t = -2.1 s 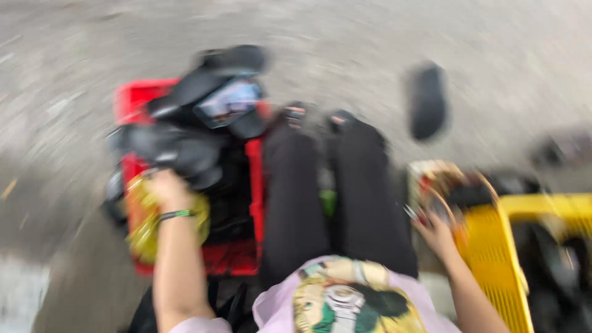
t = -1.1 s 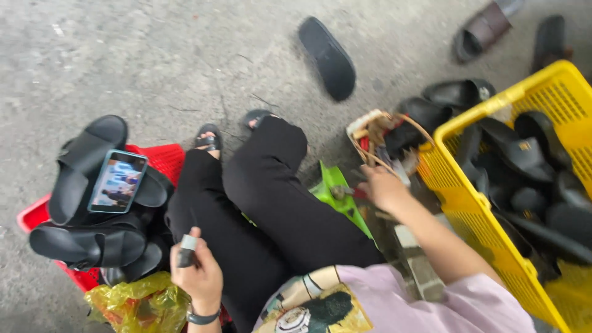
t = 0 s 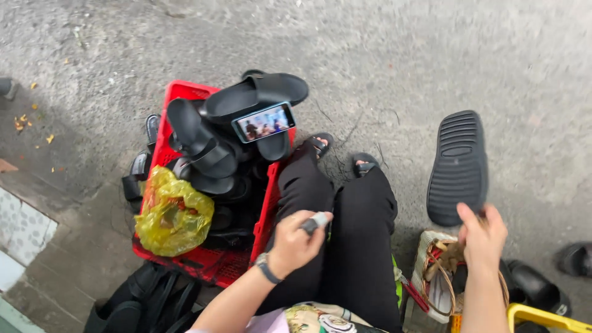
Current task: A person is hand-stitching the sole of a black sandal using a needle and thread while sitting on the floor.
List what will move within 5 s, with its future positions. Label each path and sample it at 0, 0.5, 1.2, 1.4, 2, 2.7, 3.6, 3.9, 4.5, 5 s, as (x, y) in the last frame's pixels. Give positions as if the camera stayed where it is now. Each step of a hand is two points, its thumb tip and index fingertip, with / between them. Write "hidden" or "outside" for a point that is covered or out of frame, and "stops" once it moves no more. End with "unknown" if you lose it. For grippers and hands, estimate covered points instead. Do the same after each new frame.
black slide sandal with ribbed sole: (458, 168) (362, 231) (318, 250) (315, 249) (301, 260) (307, 255) (274, 295) (294, 276) (307, 265) (310, 271)
wooden-handled stitching awl: (430, 228) (375, 287) (360, 299) (351, 299) (329, 301) hidden (320, 305) (387, 299) (530, 286) outside
black sewing thread: hidden hidden hidden hidden hidden hidden (304, 320) (311, 313) (323, 300) (331, 292)
left hand: (321, 227)/(329, 216) (345, 315)/(343, 255) (311, 311)/(311, 267) (317, 311)/(309, 261) (312, 310)/(304, 255) (322, 305)/(312, 255) outside/(291, 315) (285, 330)/(294, 330) (299, 316)/(307, 283) (215, 295)/(212, 280)
right hand: (464, 210)/(470, 209) (352, 281)/(366, 274) (340, 293)/(351, 253) (340, 280)/(339, 251) (332, 307)/(315, 288) (353, 308)/(327, 281) (325, 321)/(319, 320) (315, 305)/(310, 293) (390, 301)/(367, 282) outside

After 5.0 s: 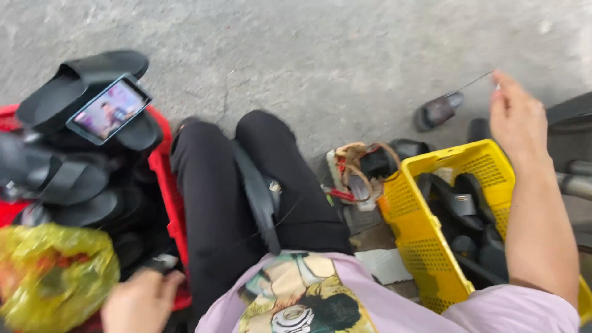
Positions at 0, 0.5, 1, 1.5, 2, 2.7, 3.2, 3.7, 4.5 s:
black slide sandal with ribbed sole: (259, 196) (259, 196) (259, 196) (254, 175) (254, 173) (249, 176) (263, 178) (266, 174) (259, 174)
wooden-handled stitching awl: (498, 88) (333, 203) (302, 196) (293, 209) (288, 214) (305, 224) (319, 232) (315, 225) (308, 214)
black sewing thread: (289, 213) (247, 220) (251, 215) (228, 226) (206, 236) (208, 234) (221, 233) (302, 222) (233, 203)
left hand: (172, 277)/(163, 265) outside (226, 250)/(218, 218) (275, 223)/(258, 186) (273, 234)/(258, 232) (281, 226)/(267, 239) (296, 252)/(286, 250) (285, 234)/(261, 220) (198, 170)/(195, 182)
right hand: (497, 100)/(495, 84) (347, 211)/(337, 200) (307, 206)/(279, 197) (302, 209)/(275, 204) (292, 223)/(291, 213) (327, 228)/(300, 219) (308, 243)/(293, 231) (417, 183)/(406, 176) (308, 225)/(288, 212)

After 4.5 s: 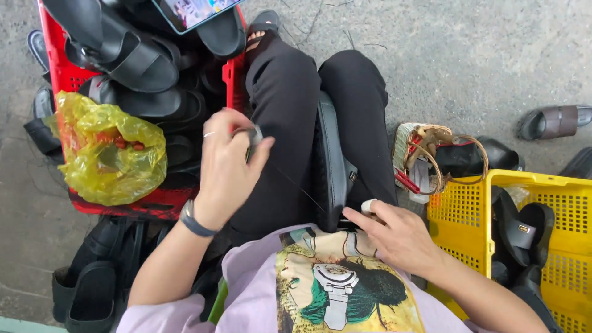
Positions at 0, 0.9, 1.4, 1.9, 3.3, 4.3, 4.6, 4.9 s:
black slide sandal with ribbed sole: (331, 162) (325, 160) (320, 159) (320, 156) (324, 156) stops
wooden-handled stitching awl: (368, 216) (337, 212) hidden hidden (335, 207) (349, 216) stops
black sewing thread: (296, 186) hidden hidden (256, 207) hidden (258, 207) (353, 217) (255, 202)
left hand: (267, 141)/(260, 152) (330, 233)/(308, 218) (332, 224)/(333, 198) (319, 236)/(320, 234) (328, 222)/(318, 187) (322, 241)/(320, 239) (319, 239)/(317, 237) (320, 237)/(315, 236)
right hand: (364, 226)/(346, 207) (348, 222)/(337, 204) (396, 226)/(365, 204) (506, 197)/(484, 208) (348, 219)/(338, 201) (369, 229)/(354, 214) (491, 179)/(489, 168) (364, 225)/(356, 215)

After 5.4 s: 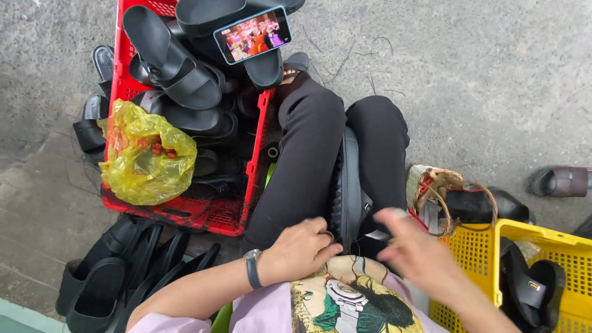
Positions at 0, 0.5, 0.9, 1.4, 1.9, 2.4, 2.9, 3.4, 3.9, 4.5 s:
wooden-handled stitching awl: (382, 238) (383, 262) (378, 241) (369, 241) (356, 240) (356, 242) (369, 250) (376, 254) (383, 257) (366, 236)
black sewing thread: hidden hidden hidden hidden (351, 264) (322, 265) (284, 219) hidden hidden hidden
left hand: (336, 246)/(326, 247) (332, 179)/(338, 196) (337, 246)/(335, 206) (341, 249)/(337, 212) (338, 259)/(335, 251) (324, 248)/(326, 221) (343, 259)/(348, 254) (342, 255)/(333, 233) (337, 183)/(351, 196) (334, 243)/(333, 207)
right hand: (397, 255)/(387, 216) (370, 264)/(362, 251) (380, 253)/(358, 232) (377, 255)/(355, 231) (362, 247)/(358, 229) (359, 255)/(351, 235) (387, 264)/(372, 247) (465, 236)/(449, 217) (371, 259)/(362, 250) (377, 248)/(354, 227)

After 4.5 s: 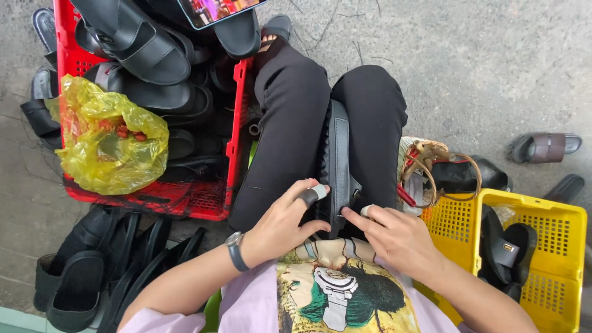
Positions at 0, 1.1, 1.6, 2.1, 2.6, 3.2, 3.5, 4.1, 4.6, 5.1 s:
wooden-handled stitching awl: (359, 218) hidden (359, 216) (347, 215) (362, 226) (380, 239) (395, 203) (389, 225) (382, 245) (363, 218)
black sewing thread: hidden (259, 197) (256, 175) (346, 249) (349, 247) (268, 205) (270, 202) (364, 214) hidden hidden
left hand: (326, 228)/(324, 191) (339, 225)/(344, 184) (330, 229)/(327, 188) (324, 236)/(313, 228) (340, 232)/(340, 206) (328, 239)/(332, 237) (351, 229)/(348, 219) (329, 232)/(326, 223) (324, 198)/(339, 206) (299, 188)/(297, 165)
right hand: (370, 229)/(346, 209) (420, 225)/(399, 199) (372, 227)/(348, 206) (356, 228)/(355, 214) (412, 239)/(406, 237) (398, 239)/(396, 237) (408, 213)/(409, 210) (504, 191)/(499, 186) (368, 248)/(358, 240) (369, 230)/(349, 209)

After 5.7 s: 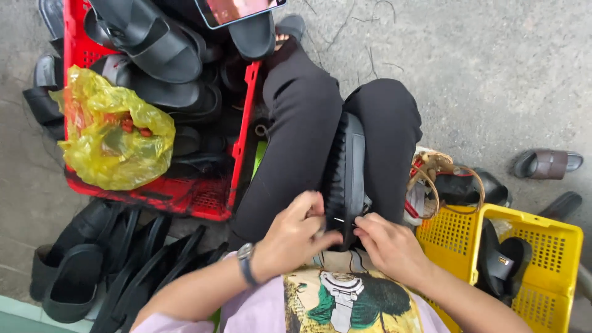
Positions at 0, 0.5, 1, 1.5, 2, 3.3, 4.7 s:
wooden-handled stitching awl: (352, 224) (365, 230) (379, 237) (359, 246) (374, 224) (371, 219) (357, 234)
black sewing thread: (353, 260) (310, 229) (271, 201) (276, 205) hidden hidden (266, 198)
left hand: (339, 241)/(323, 229) (333, 233)/(328, 218) (339, 250)/(334, 246) (337, 249)/(335, 246) (340, 234)/(321, 222) (334, 232)/(332, 191) (329, 243)/(325, 240)
right hand: (360, 233)/(359, 218) (381, 243)/(359, 218) (420, 243)/(404, 237) (387, 249)/(383, 241) (366, 246)/(374, 203) (376, 230)/(352, 210) (373, 241)/(366, 230)

